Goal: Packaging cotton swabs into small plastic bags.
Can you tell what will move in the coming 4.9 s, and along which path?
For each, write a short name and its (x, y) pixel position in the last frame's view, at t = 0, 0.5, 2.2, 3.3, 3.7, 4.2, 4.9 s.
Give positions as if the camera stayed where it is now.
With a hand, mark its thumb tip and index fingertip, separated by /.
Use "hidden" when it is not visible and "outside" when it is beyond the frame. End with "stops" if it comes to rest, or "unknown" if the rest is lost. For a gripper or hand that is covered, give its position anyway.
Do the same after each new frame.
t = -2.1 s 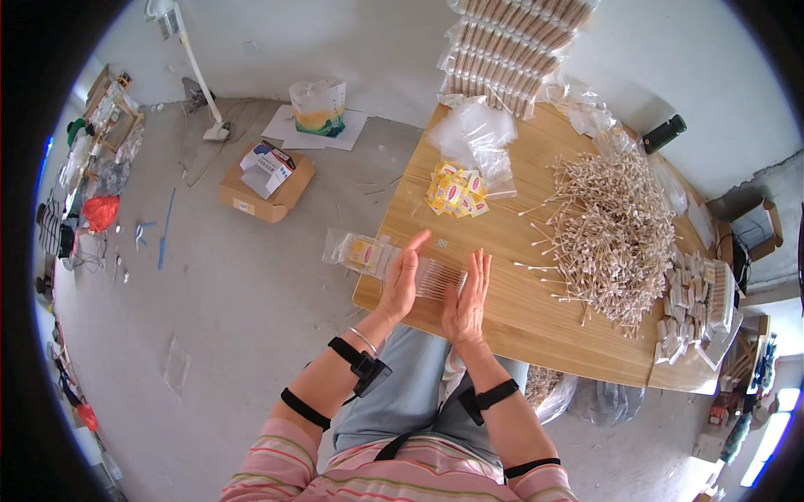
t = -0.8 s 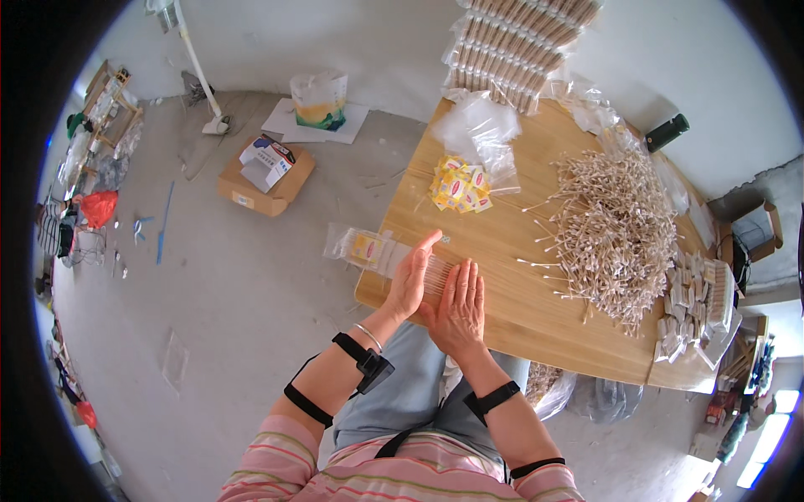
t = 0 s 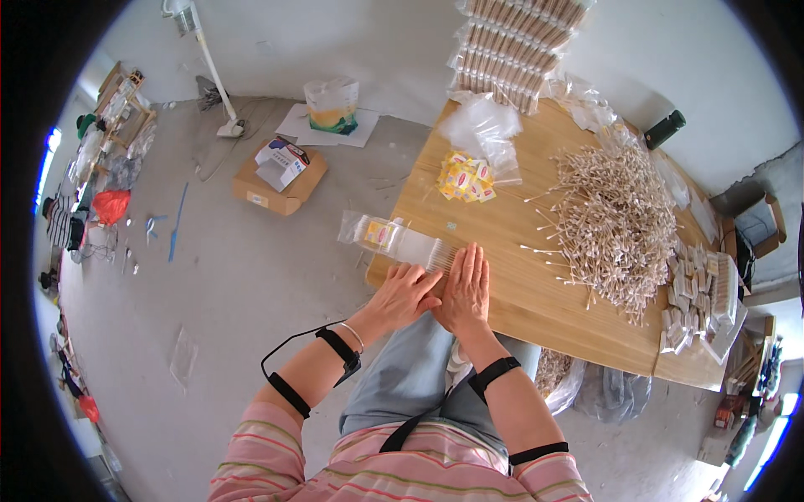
aligned bundle of cotton swabs: (445, 261) (445, 259) (447, 261) (439, 262) (436, 263) (435, 261) (408, 252)
left hand: (437, 303)/(439, 272) (445, 306)/(439, 267) (447, 279)/(444, 247) (437, 256)/(437, 233) (423, 243)/(432, 229) (418, 246)/(431, 232) (389, 233)/(405, 218)
right hand: (429, 289)/(465, 251) (427, 289)/(464, 250) (438, 282)/(463, 250) (422, 287)/(461, 253) (419, 290)/(458, 257) (421, 283)/(452, 254) (397, 271)/(423, 241)

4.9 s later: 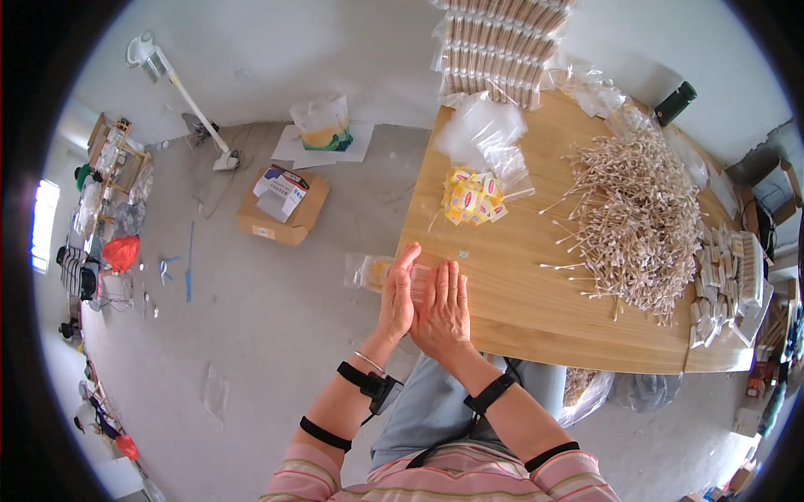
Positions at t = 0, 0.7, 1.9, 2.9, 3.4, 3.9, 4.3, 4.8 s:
small clear plastic bag with yellow label: (372, 271) (386, 273) (396, 273) (395, 272) (386, 274) stops
aligned bundle of cotton swabs: (422, 284) (416, 281) (411, 277) (414, 277) (415, 277) (410, 278) (393, 273) (391, 273)
left hand: (399, 271)/(414, 247) (375, 266)/(366, 242) (379, 261)/(389, 247) (375, 260)/(386, 245) (352, 261)/(370, 239) (357, 261)/(377, 238) stops

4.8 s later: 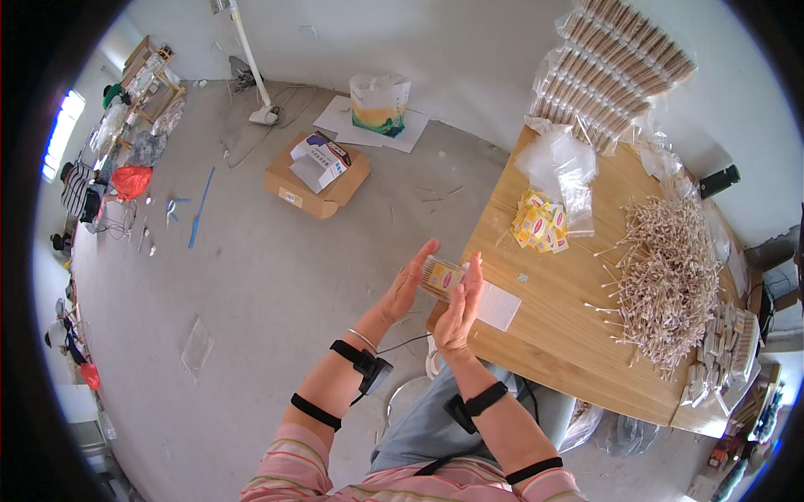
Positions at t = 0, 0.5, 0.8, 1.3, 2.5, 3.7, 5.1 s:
small bunch of loose cotton swabs: hidden hidden hidden hidden (615, 320) (574, 302) (542, 311)
left hand: (416, 264)/(432, 241) (419, 262)/(432, 240) (424, 253)/(437, 247) (417, 249)/(423, 244) (608, 266)/(618, 248) (536, 304)/(546, 294) (542, 324)/(548, 298)
right hand: (463, 285)/(479, 257) (446, 280)/(465, 253) (436, 287)/(459, 252) (425, 287)/(442, 251) (586, 332)/(613, 316) (579, 337)/(601, 318) (547, 310)/(549, 305)

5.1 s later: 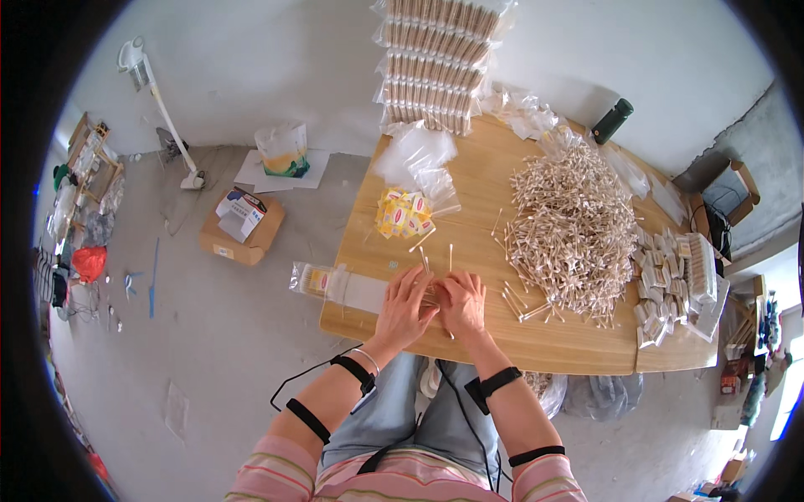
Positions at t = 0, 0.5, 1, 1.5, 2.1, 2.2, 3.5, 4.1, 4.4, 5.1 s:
left hand: (433, 304)/(431, 278) (432, 299)/(421, 270) (433, 290)/(427, 268) (430, 303)/(430, 297) (440, 306)/(437, 278) (440, 306)/(438, 278) (399, 297)/(398, 265) (423, 307)/(423, 274) (451, 318)/(445, 273) (417, 270)/(423, 263)
right hand: (440, 291)/(441, 286) (461, 309)/(477, 285) (488, 299)/(492, 294) (479, 279)/(482, 273) (466, 287)/(469, 269) (457, 286)/(464, 266) (427, 307)/(440, 276) (438, 307)/(458, 277) (467, 303)/(481, 281) (466, 306)/(475, 288)

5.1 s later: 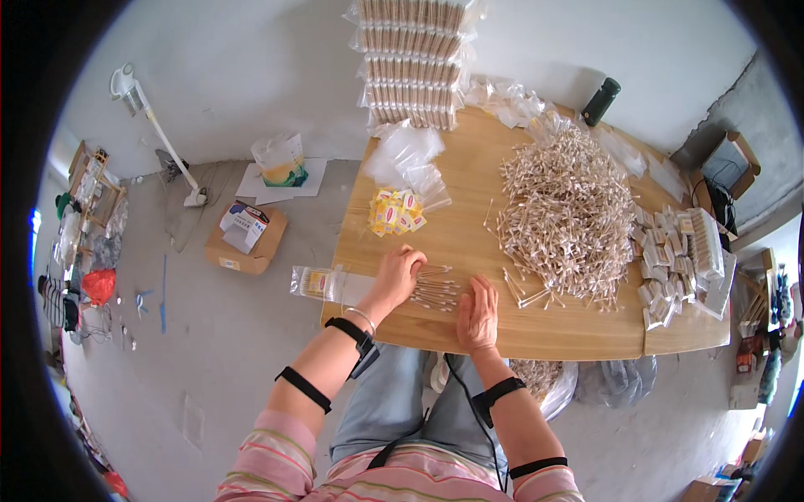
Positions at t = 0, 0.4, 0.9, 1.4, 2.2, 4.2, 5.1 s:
small bunch of loose cotton swabs: (435, 289) (442, 293) (417, 292) (429, 297) (419, 296) (425, 292) (425, 294)
left hand: (415, 266)/(421, 258) (451, 310)/(443, 270) (405, 290)/(404, 266) (409, 277)/(405, 255) (398, 289)/(398, 266) stops
right hand: (465, 297)/(473, 279) (467, 295)/(473, 279) (420, 313)/(433, 274) (439, 300)/(454, 263) (411, 325)/(423, 280) (443, 309)/(442, 303) (440, 308)/(440, 306)

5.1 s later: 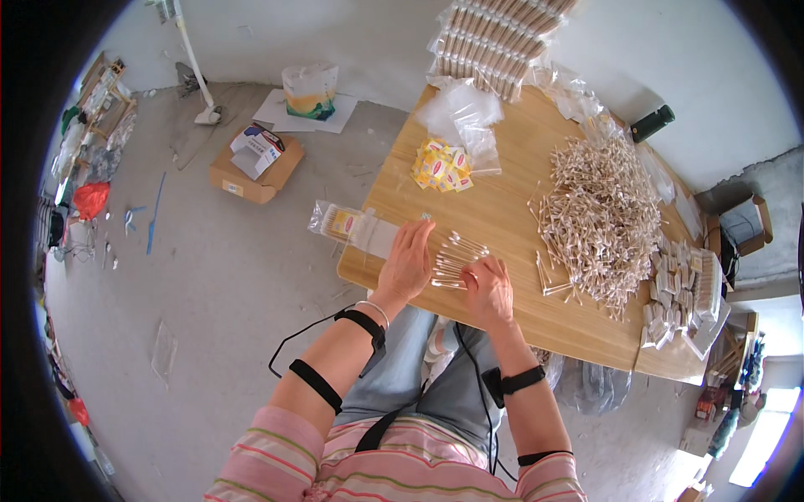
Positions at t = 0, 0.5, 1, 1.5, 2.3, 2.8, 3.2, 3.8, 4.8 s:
right hand: (464, 278)/(465, 276) (467, 273)/(467, 270) (461, 297)/(460, 290) (453, 300)/(458, 296) (534, 364)/(538, 361) (474, 252)/(475, 247) (485, 250)/(485, 248) (483, 262)/(483, 258) (529, 339)/(536, 342)

